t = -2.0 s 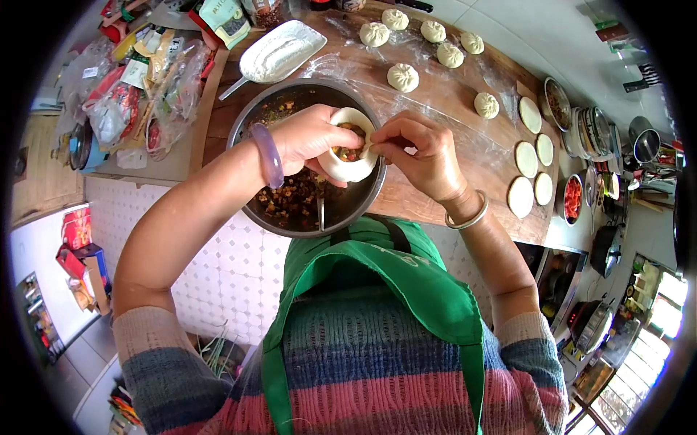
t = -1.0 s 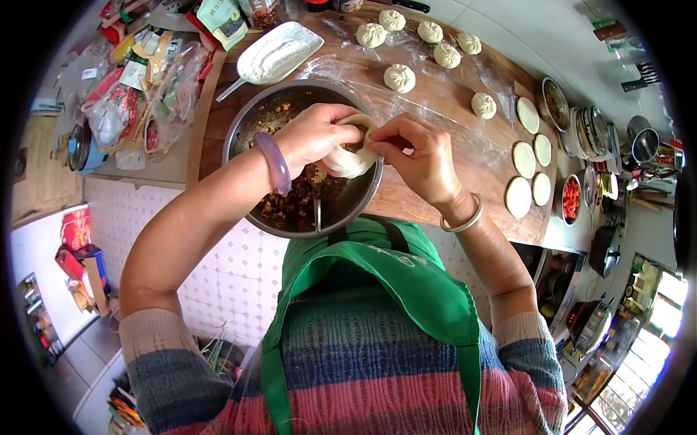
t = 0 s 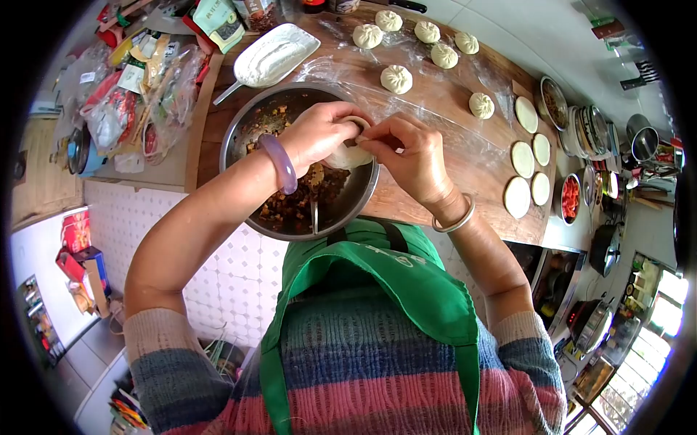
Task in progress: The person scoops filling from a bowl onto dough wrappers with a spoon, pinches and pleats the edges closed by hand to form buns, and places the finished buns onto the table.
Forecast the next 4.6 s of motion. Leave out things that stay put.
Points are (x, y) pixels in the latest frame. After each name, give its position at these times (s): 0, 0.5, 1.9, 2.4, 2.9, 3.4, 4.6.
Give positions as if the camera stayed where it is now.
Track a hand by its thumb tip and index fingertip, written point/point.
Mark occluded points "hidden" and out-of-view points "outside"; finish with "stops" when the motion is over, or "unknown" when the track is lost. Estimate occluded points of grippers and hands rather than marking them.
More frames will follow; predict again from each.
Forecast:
pleated stuffed dough bun: (348, 146) (351, 119) (346, 125) (345, 138) (347, 136) (349, 135) (357, 156)
left hand: (358, 130)/(371, 126) (311, 65)/(368, 85) (308, 61)/(376, 88) (333, 63)/(381, 104) (320, 58)/(382, 101) (289, 58)/(383, 73) (294, 65)/(415, 99)
right hand: (368, 146)/(371, 136) (379, 120)/(383, 114) (371, 127)/(378, 114) (373, 143)/(379, 136) (374, 145)/(380, 138) (380, 150)/(389, 140) (398, 182)/(395, 165)

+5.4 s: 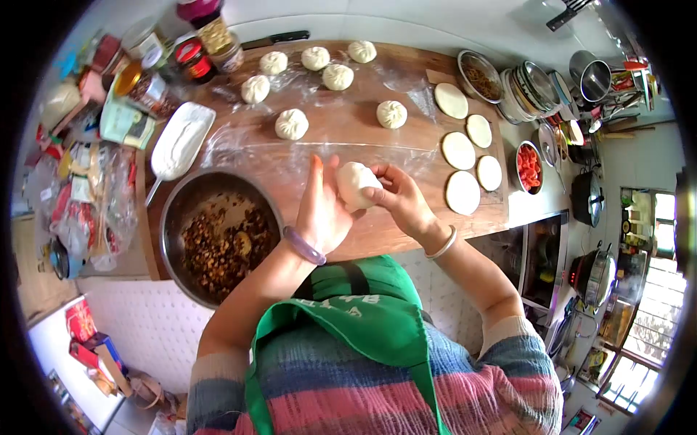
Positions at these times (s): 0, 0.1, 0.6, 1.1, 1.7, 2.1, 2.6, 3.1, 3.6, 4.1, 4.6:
pleated stuffed dough bun: (357, 185) (390, 157) (421, 95) stops
round dough wrapper: (451, 100) (451, 100) (451, 100) (451, 100) (450, 103) (452, 99) (466, 100) (285, 205) (153, 296) (154, 307) (177, 291)
metal spoon: (249, 272) (249, 272) (249, 272) (249, 272) (249, 272) (249, 272) (249, 272) (248, 272) (248, 272) (252, 270) (206, 249)
left hand: (310, 158)/(344, 155) (328, 147)/(350, 150) (334, 128)/(355, 130) (337, 126)/(361, 129) (331, 131)/(355, 134) (318, 153)/(348, 150) (285, 184)/(321, 174) (212, 196)/(266, 162) (118, 320)/(125, 281) (123, 330)/(127, 292) (143, 312)/(150, 278)
right hand: (369, 193)/(368, 172) (405, 150)/(397, 148) (421, 107)/(427, 92) (446, 97)/(448, 89) (463, 104)/(471, 106) (469, 100)/(469, 98) (466, 91)/(473, 87) (300, 190)/(297, 164) (263, 292)/(240, 291) (237, 280)/(234, 277) (202, 261)/(196, 261)

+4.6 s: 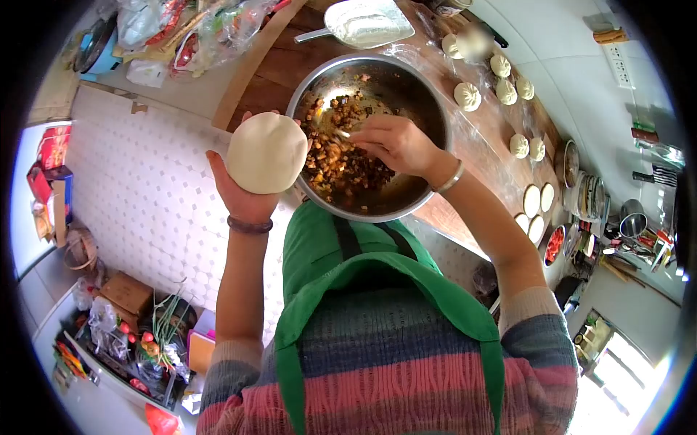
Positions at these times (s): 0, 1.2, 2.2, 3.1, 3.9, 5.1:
round dough wrapper: (267, 153) (249, 149) (391, 125) (264, 136) (303, 135) (384, 121)
metal spoon: (341, 133) (380, 141) (441, 145) (372, 132) (414, 124) (457, 155)
left hand: (205, 151)/(252, 114) (183, 150)/(239, 118) (344, 83)/(397, 82) (211, 119)/(261, 89) (251, 109)/(304, 88) (337, 79)/(384, 70)
right hand: (364, 143)/(357, 137) (400, 131)/(386, 134) (442, 178)/(447, 162) (381, 134)/(373, 132) (448, 120)/(428, 117) (477, 173)/(462, 153)

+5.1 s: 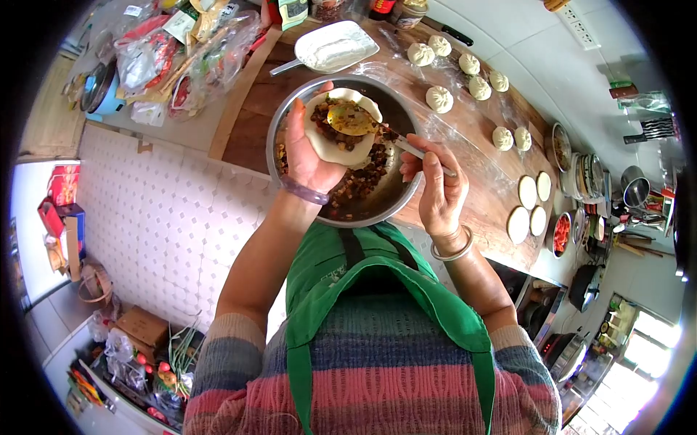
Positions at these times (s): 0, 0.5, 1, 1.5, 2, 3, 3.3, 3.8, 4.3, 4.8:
round dough wrapper: (342, 127) (342, 134) (340, 135) (318, 133) (355, 145) (368, 156) (372, 159) (376, 166) stops
metal spoon: (390, 135) (387, 131) (398, 118) (374, 184) (414, 197) stops
left hand: (296, 98)/(334, 84) (297, 102)/(338, 91) (297, 100)/(340, 91) (268, 102)/(316, 85) (306, 98)/(364, 91) (330, 100)/(389, 107) (336, 102)/(394, 112) (355, 112)/(393, 130) (391, 157)/(398, 147) (396, 150)/(406, 144)
right hand: (429, 154)/(412, 139) (422, 139)/(404, 130) (439, 129)/(421, 117) (396, 217)/(386, 198) (398, 173)/(403, 152) (408, 164)/(410, 155) (410, 165)/(410, 153) (413, 170)/(417, 163) (412, 171)/(412, 160) (415, 175)/(416, 166)

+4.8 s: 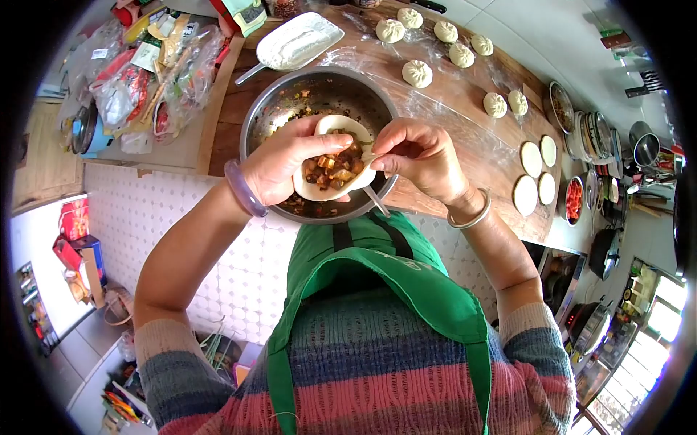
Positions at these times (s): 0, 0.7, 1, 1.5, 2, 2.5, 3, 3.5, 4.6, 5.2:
round dough wrapper: (334, 160) (338, 160) (339, 152) (344, 155) (349, 160) (355, 143) (358, 150) (368, 112) (373, 136) (379, 116)
left hand: (345, 142)/(361, 132) (353, 143)/(366, 137) (351, 137)/(361, 134) (359, 134)/(375, 129) (358, 154)/(370, 149) (358, 127)/(376, 124) (371, 128)/(378, 125) (347, 83)/(377, 91) (377, 129)/(396, 123) (386, 106)/(394, 98)
right hand: (374, 165)/(375, 154) (375, 157)/(375, 152) (374, 154)/(376, 143) (382, 151)/(381, 139) (377, 159)/(377, 150) (380, 148)/(380, 138) (381, 144)/(382, 131) (394, 113)/(399, 111) (396, 141)/(397, 129) (399, 125)/(406, 117)

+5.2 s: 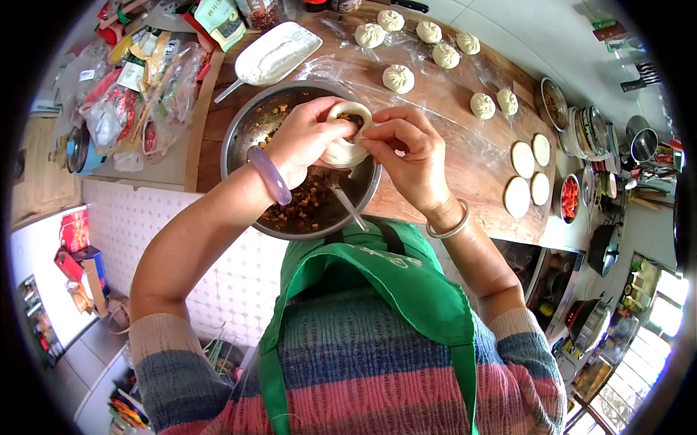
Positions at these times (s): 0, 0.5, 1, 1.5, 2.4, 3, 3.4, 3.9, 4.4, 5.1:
round dough wrapper: (345, 136) (346, 144) (344, 131) (343, 112) (352, 125) (353, 122) (355, 109) (362, 101) (383, 117) (425, 177)
left hand: (352, 124)/(361, 114) (352, 118)/(368, 118) (312, 70)/(366, 100) (284, 68)/(351, 77) (326, 54)/(382, 92) (318, 38)/(386, 87) (283, 50)/(378, 50) (313, 109)/(355, 28) (316, 29)/(395, 47) (427, 74)/(471, 149)
right hand: (365, 143)/(372, 135) (368, 143)/(373, 136) (365, 134)/(369, 120) (366, 122)/(373, 111) (379, 128)/(383, 116) (380, 140)/(384, 135) (377, 128)/(391, 108) (390, 115)/(392, 113) (399, 133)/(410, 119) (459, 193)/(456, 176)

